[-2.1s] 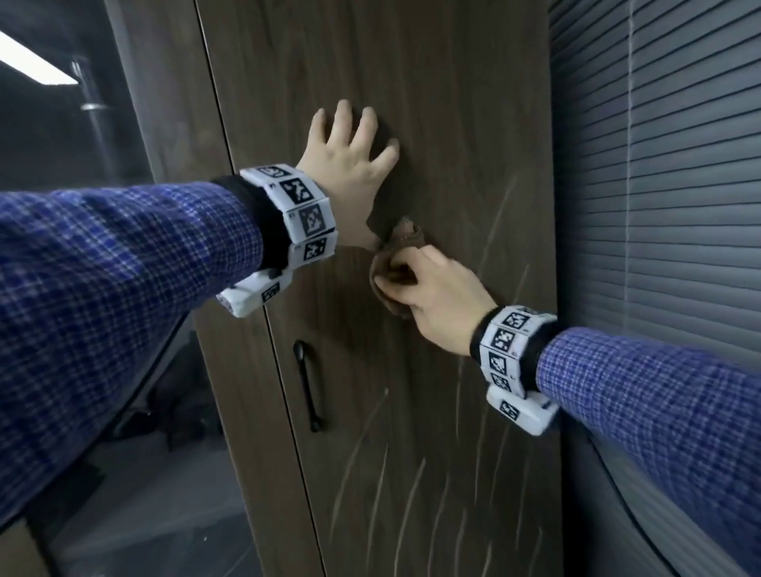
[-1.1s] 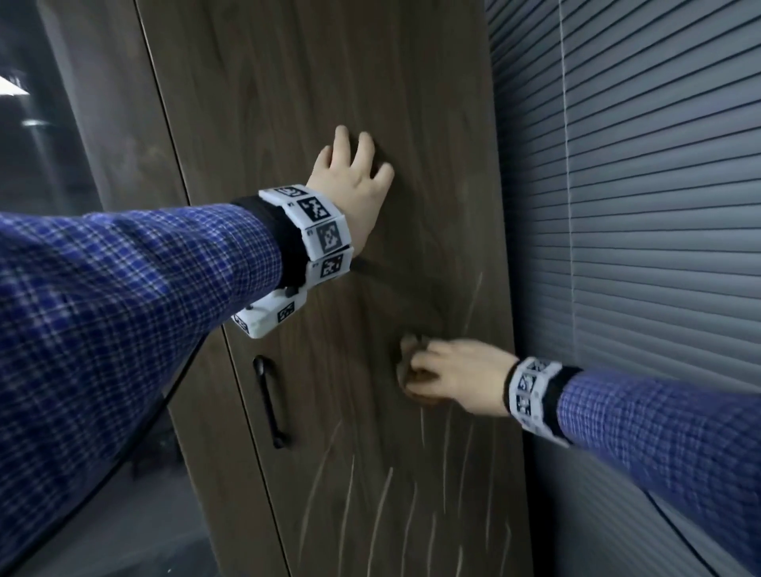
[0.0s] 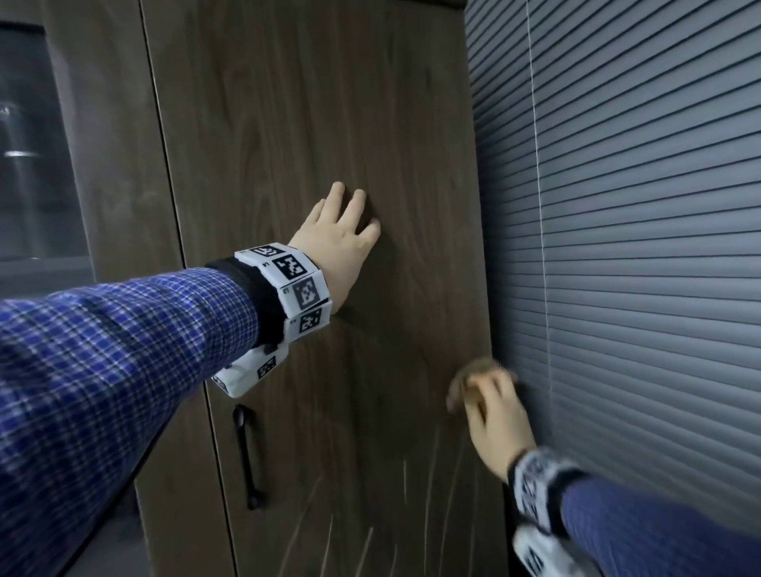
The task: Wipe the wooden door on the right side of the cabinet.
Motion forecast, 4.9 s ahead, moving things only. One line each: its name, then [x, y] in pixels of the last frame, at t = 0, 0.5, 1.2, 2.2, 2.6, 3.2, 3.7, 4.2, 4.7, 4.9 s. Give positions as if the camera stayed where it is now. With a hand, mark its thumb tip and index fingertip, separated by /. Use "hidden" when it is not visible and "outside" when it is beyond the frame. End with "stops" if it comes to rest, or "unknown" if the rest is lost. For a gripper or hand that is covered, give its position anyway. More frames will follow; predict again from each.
small brown cloth: [472, 379] [422, 200] [390, 372] outside outside [295, 535] [331, 463] [354, 530] outside [327, 575]
left hand: [336, 287]/[373, 215] [334, 300]/[371, 221] [321, 310]/[343, 232] [275, 458]/[292, 354] [278, 460]/[295, 356] [275, 455]/[295, 355] [279, 459]/[296, 356] [276, 455]/[294, 357] [279, 456]/[294, 360] [279, 458]/[288, 366]
right hand: [470, 402]/[466, 384] [425, 215]/[422, 201] [393, 397]/[385, 380] outside outside [316, 574]/[303, 563] [345, 489]/[330, 475] [374, 565]/[361, 554] outside outside

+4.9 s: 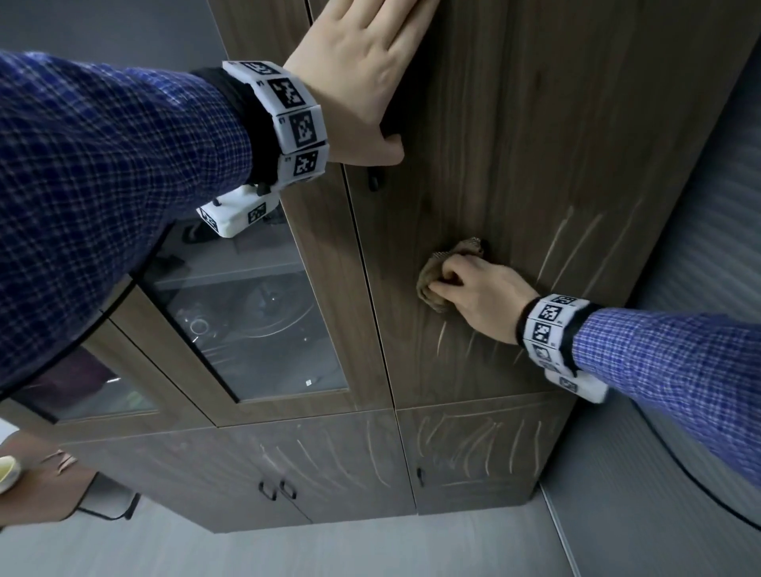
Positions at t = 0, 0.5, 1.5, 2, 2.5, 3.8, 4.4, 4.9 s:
small brown cloth: [440, 270] [433, 326] [481, 288] [466, 353] [516, 234] [536, 317] [589, 237] [617, 176]
left hand: [401, 133]/outside [399, 122]/[390, 61] [454, 195]/[498, 96] [466, 247]/[499, 177] [474, 246]/[506, 171] [497, 234]/[536, 159] stops
right hand: [464, 298]/[440, 286] [464, 353]/[452, 358] [506, 322]/[479, 305] [494, 380]/[465, 363] [522, 271]/[506, 249] [550, 349]/[528, 326] [598, 266]/[588, 240] [628, 211]/[616, 174]

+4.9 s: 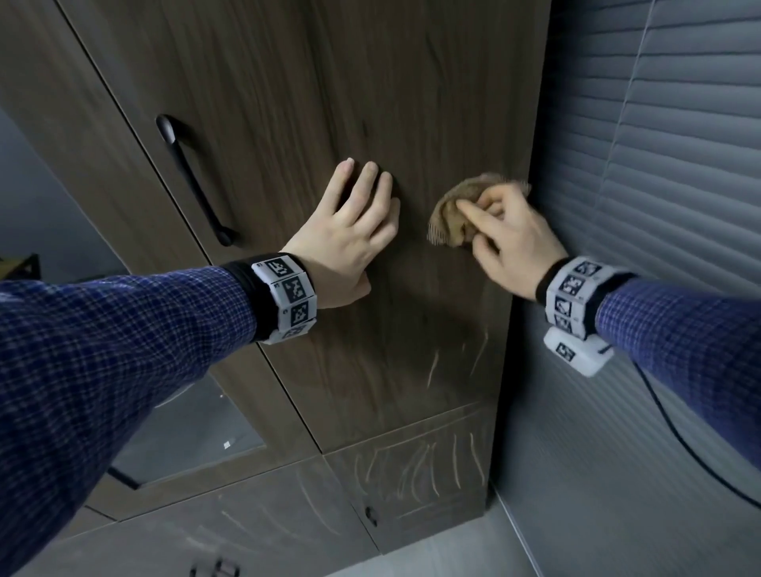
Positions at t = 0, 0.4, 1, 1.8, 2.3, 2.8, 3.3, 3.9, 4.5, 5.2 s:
small brown cloth: [464, 206] [465, 323] [484, 338] [448, 354] [436, 338] [479, 168] [413, 312] [404, 382] [365, 380] [408, 359]
left hand: [369, 273]/[388, 198] [387, 287]/[391, 200] [396, 294]/[393, 201] [398, 293]/[397, 204] [391, 296]/[397, 199] [361, 286]/[394, 205] [358, 289]/[395, 207] [331, 289]/[368, 227] [281, 349]/[321, 280] [296, 445]/[318, 387]
right hand: [479, 236]/[463, 204] [476, 349]/[461, 328] [495, 363]/[484, 335] [465, 370]/[448, 352] [454, 360]/[435, 336] [494, 196]/[485, 162] [422, 344]/[413, 315] [434, 406]/[398, 387] [395, 407]/[363, 383] [428, 375]/[405, 368]

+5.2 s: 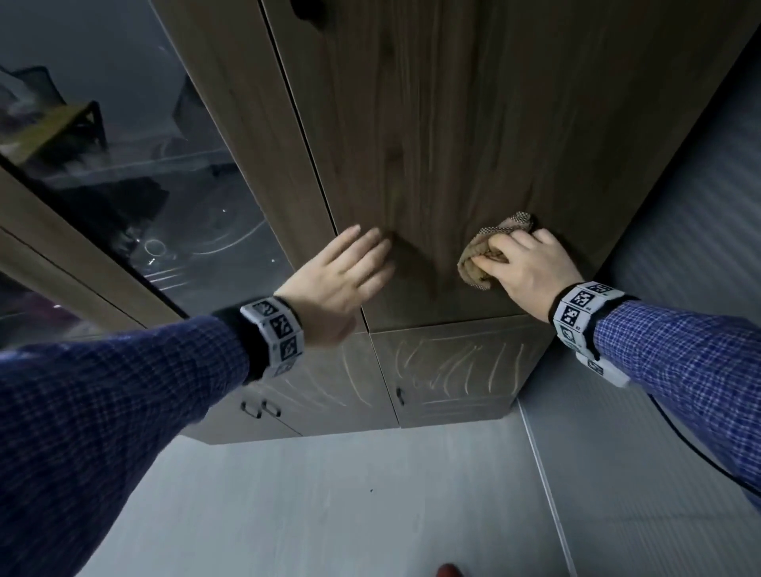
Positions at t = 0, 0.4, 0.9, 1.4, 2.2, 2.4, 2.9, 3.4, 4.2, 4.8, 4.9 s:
small brown cloth: [485, 247] [458, 279] [402, 333] [407, 370] [444, 349] [437, 354] [485, 349] [502, 346] [468, 355] [421, 361] [412, 382]
left hand: [351, 314]/[382, 259] [358, 384]/[365, 331] [368, 374]/[375, 345] [365, 371]/[374, 342] [387, 372]/[392, 342] [385, 371]/[391, 341] [413, 369]/[412, 337] [411, 366]/[412, 338] [415, 380]/[419, 349] [383, 385]/[391, 357] [380, 385]/[391, 358]
right hand: [506, 270]/[481, 258] [469, 295]/[454, 283] [404, 349]/[398, 332] [416, 383]/[405, 370] [454, 357]/[444, 349] [451, 362]/[438, 351] [496, 358]/[486, 344] [514, 356]/[505, 341] [478, 361]/[470, 351] [424, 371]/[422, 360] [415, 389]/[418, 383]

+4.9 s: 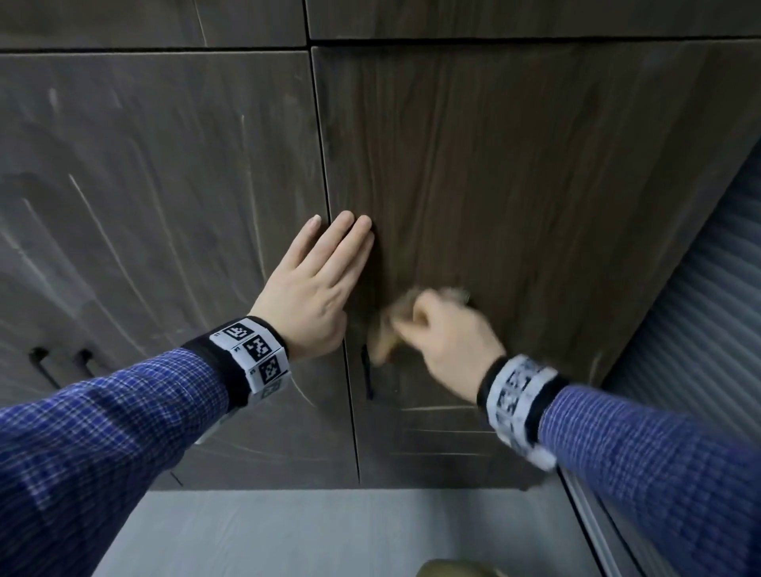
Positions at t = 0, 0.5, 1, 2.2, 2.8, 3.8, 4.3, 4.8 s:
small brown cloth: [400, 319] [372, 302] [445, 343] [568, 354] [574, 377] [460, 379] [484, 383] [442, 403]
left hand: [330, 303]/[363, 235] [337, 302]/[361, 237] [330, 303]/[365, 240] [410, 343]/[442, 280] [417, 350]/[444, 281] [416, 350]/[442, 282] [417, 350]/[446, 283] [396, 347]/[439, 283]
right hand: [404, 332]/[410, 327] [375, 333]/[357, 326] [475, 362]/[451, 354] [589, 367]/[574, 353] [602, 389]/[592, 379] [481, 384]/[468, 378] [509, 390]/[495, 383] [462, 413]/[455, 409]

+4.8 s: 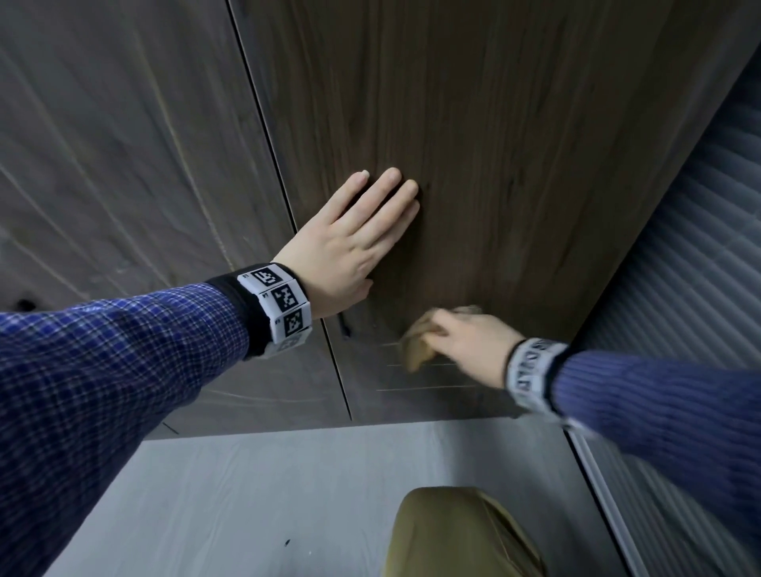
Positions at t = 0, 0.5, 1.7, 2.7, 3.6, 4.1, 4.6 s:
small brown cloth: [423, 335] [452, 355] [537, 371] [417, 397] [447, 382] [429, 358] [477, 367]
left hand: [366, 276]/[408, 195] [370, 267]/[409, 210] [359, 327]/[376, 249] [356, 330]/[375, 249] stops
right hand: [445, 343]/[439, 341] [478, 379]/[455, 361] [559, 392]/[531, 368] [436, 411]/[413, 397] [483, 399]/[454, 372] [470, 396]/[440, 362] [503, 391]/[491, 382]

